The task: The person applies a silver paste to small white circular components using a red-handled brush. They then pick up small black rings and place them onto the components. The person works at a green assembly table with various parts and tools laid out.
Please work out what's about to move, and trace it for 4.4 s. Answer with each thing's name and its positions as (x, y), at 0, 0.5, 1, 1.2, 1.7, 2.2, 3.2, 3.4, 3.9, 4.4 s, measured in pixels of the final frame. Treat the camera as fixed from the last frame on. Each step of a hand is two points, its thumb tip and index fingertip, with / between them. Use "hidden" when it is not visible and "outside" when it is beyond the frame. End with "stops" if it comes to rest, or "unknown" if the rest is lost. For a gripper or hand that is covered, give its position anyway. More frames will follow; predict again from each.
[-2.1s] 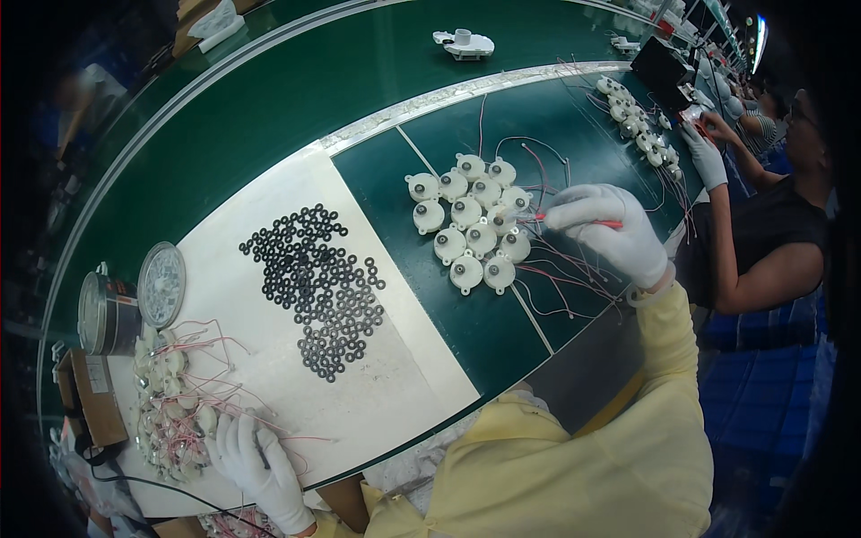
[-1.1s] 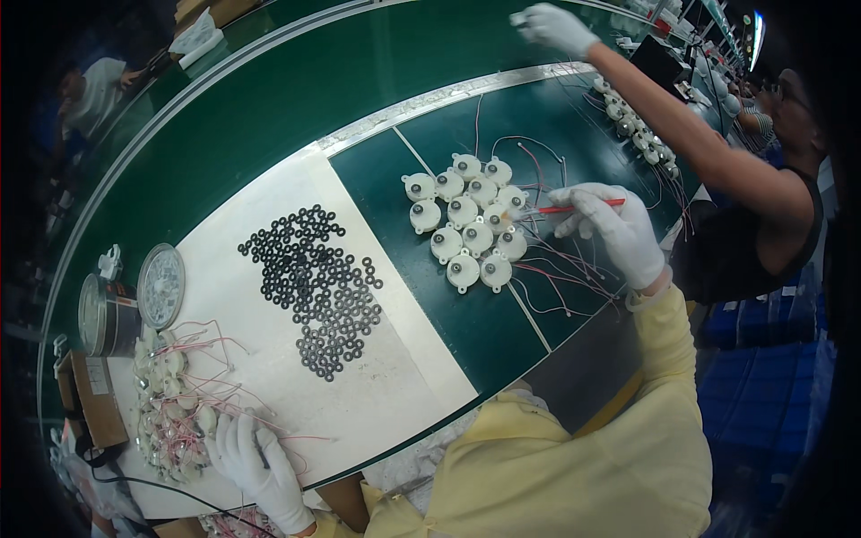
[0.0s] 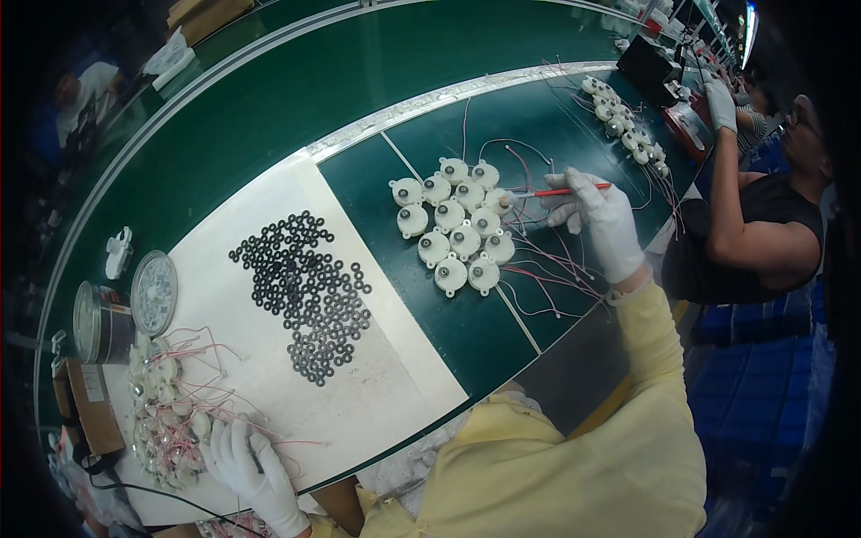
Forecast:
red-handled brush: (556, 192) (554, 210) (553, 213) (559, 218) (561, 215) (551, 242) (553, 251) (538, 264) (543, 264) (549, 271)
right hand: (570, 168)/(547, 181) (569, 204)/(548, 203) (569, 208)/(548, 204) (575, 215)/(555, 210) (577, 212)/(556, 208) (564, 241)/(541, 236) (566, 250)/(543, 244) (549, 263)/(527, 257) (559, 265)/(536, 257) (569, 272)/(548, 266)

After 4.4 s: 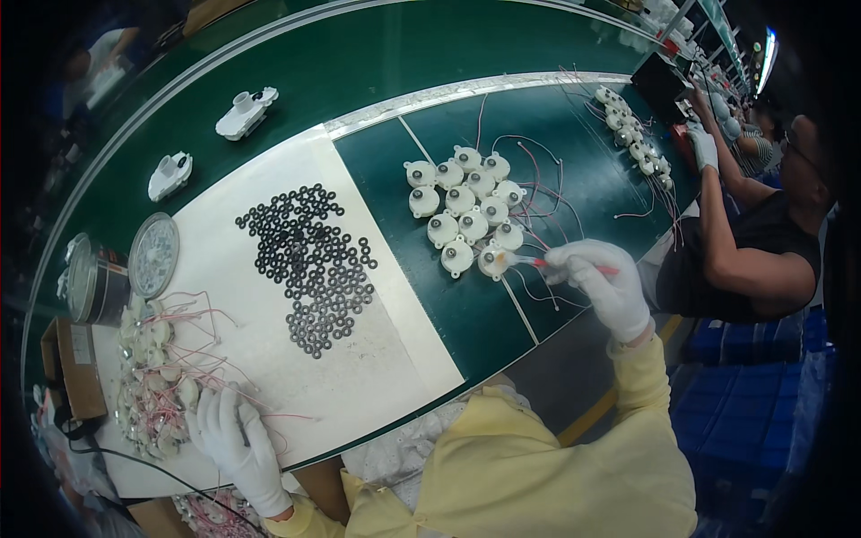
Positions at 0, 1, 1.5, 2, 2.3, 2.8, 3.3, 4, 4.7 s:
red-handled brush: (552, 265) (524, 256) (540, 264) (369, 410) (352, 404) (109, 270) (131, 295) stops
bunch of white round components with black rings: (464, 211) (464, 211) (464, 211) (464, 211) (464, 211) (464, 211) (464, 211) (464, 211) (509, 186)
left hand: (243, 410)/(230, 392) (245, 411)/(231, 391) (237, 435)/(216, 413) outside/(206, 511) (372, 443)/(380, 406) (112, 273)/(115, 283) (132, 247)/(111, 224) (400, 257)/(381, 161) (445, 250)/(431, 153)
right hand: (571, 266)/(551, 259) (537, 260)/(517, 253) (554, 267)/(535, 257) (392, 442)/(365, 413) (370, 471)/(338, 444) (366, 444)/(351, 398) (365, 442)/(334, 401) (412, 358)/(408, 297) (440, 323)/(443, 267)

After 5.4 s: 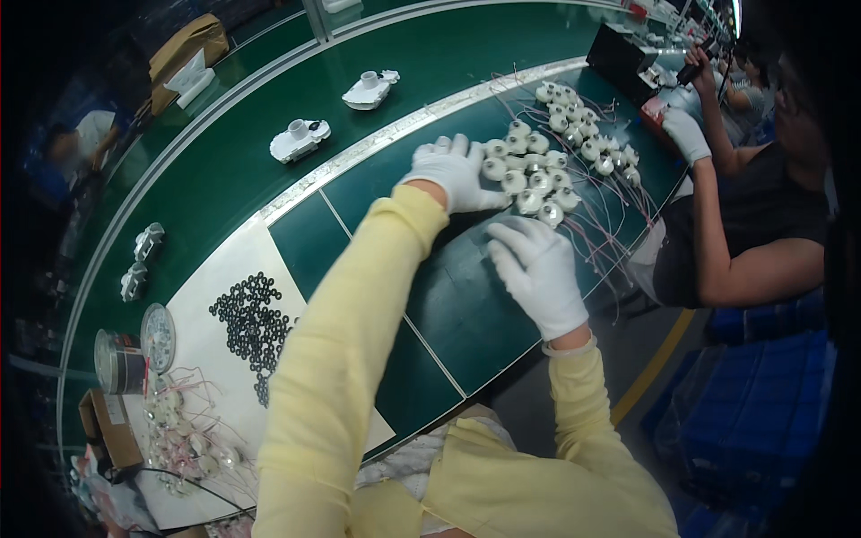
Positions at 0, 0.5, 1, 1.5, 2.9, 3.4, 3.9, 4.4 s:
red-handled brush: (150, 365) (150, 365) (150, 365) (150, 365) (165, 360) (169, 357) hidden hidden
bunch of white round components with black rings: (533, 172) (540, 194) stops
left hand: (497, 208)/(469, 153) (446, 438)/(410, 371) (249, 463)/(197, 456) (175, 452)/(155, 455) (212, 436)/(190, 420) (187, 431)/(166, 415) (164, 401)/(146, 387) (160, 420)/(144, 408)
right hand: (492, 249)/(493, 236) (497, 253)/(491, 233) (253, 405)/(217, 378) (176, 403)/(182, 383) (167, 358)/(164, 352) (173, 351)/(170, 349) (182, 352)/(177, 353) (183, 364)/(183, 356)

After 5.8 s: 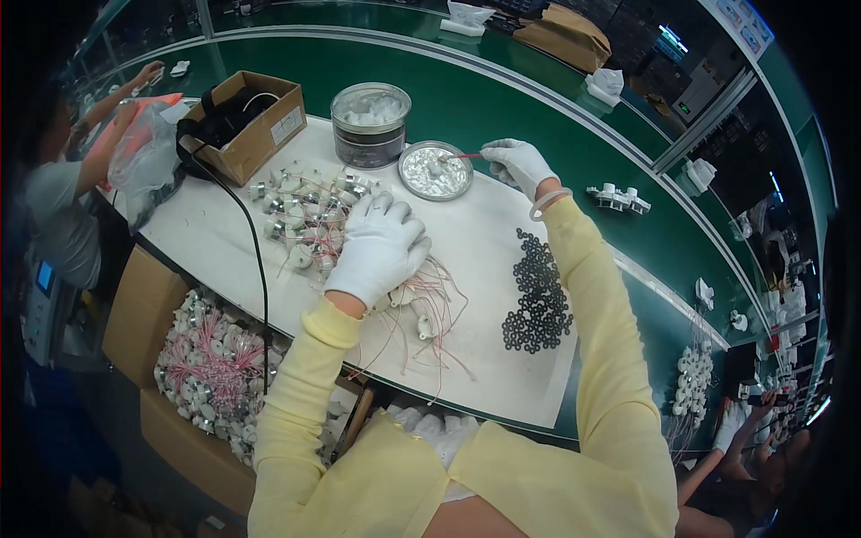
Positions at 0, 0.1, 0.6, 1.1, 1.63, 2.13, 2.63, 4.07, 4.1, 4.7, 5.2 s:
red-handled brush: (470, 156) (469, 158) (455, 144) (491, 191) (499, 200) (499, 188) (491, 196) (496, 199) (496, 197) (496, 195) (503, 178)
right hand: (480, 151)/(482, 154) (479, 156)/(479, 157) (460, 133)/(456, 137) (501, 199)/(499, 199) (508, 208)/(506, 209) (512, 199)/(511, 202) (514, 203)/(509, 202) (513, 210)/(511, 200) (510, 207)/(508, 198) (516, 200)/(505, 201) (524, 183)/(513, 182)

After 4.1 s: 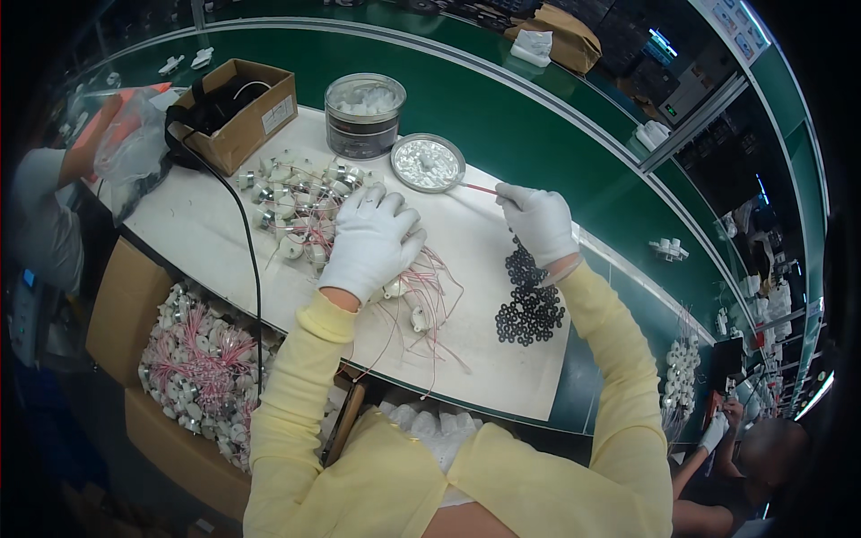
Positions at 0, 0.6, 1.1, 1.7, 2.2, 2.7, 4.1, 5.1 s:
red-handled brush: (490, 191) (489, 189) (497, 172) (473, 162) (469, 164) (463, 150) (452, 150) (445, 151)
left hand: (415, 231)/(409, 220) (416, 231)/(410, 221) (415, 232)/(411, 215) (436, 214)/(418, 183) stops
right hand: (504, 201)/(502, 192) (509, 194)/(499, 195) (518, 177)/(507, 176) (492, 152)/(491, 152) (487, 159)/(478, 153) (484, 150)/(475, 149) (448, 136)/(448, 144) (443, 135)/(446, 148)

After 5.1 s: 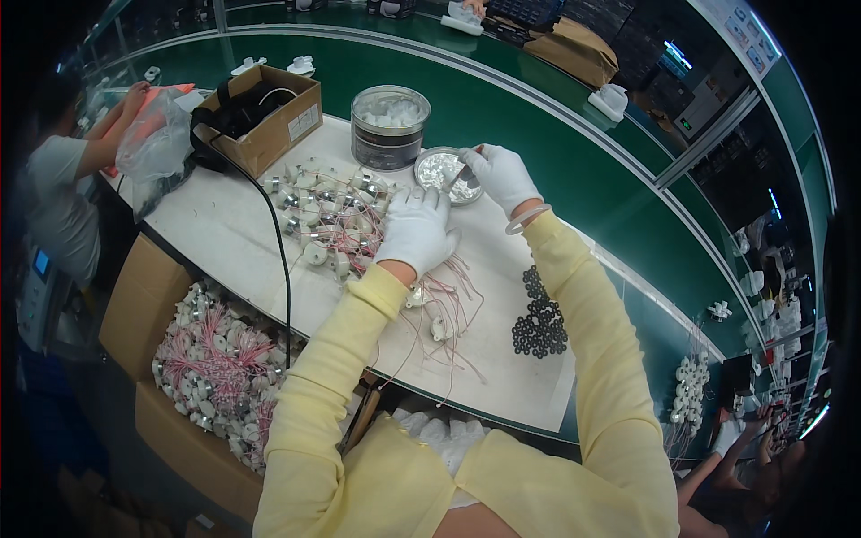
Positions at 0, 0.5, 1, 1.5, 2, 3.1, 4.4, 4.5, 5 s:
right hand: (464, 150)/(467, 161) (469, 146)/(470, 158) (466, 148)/(463, 161) (485, 142)/(476, 155) (454, 154)/(461, 159) (469, 150)/(470, 160) (470, 167)/(474, 172) (471, 166)/(476, 172) (471, 156)/(473, 165)

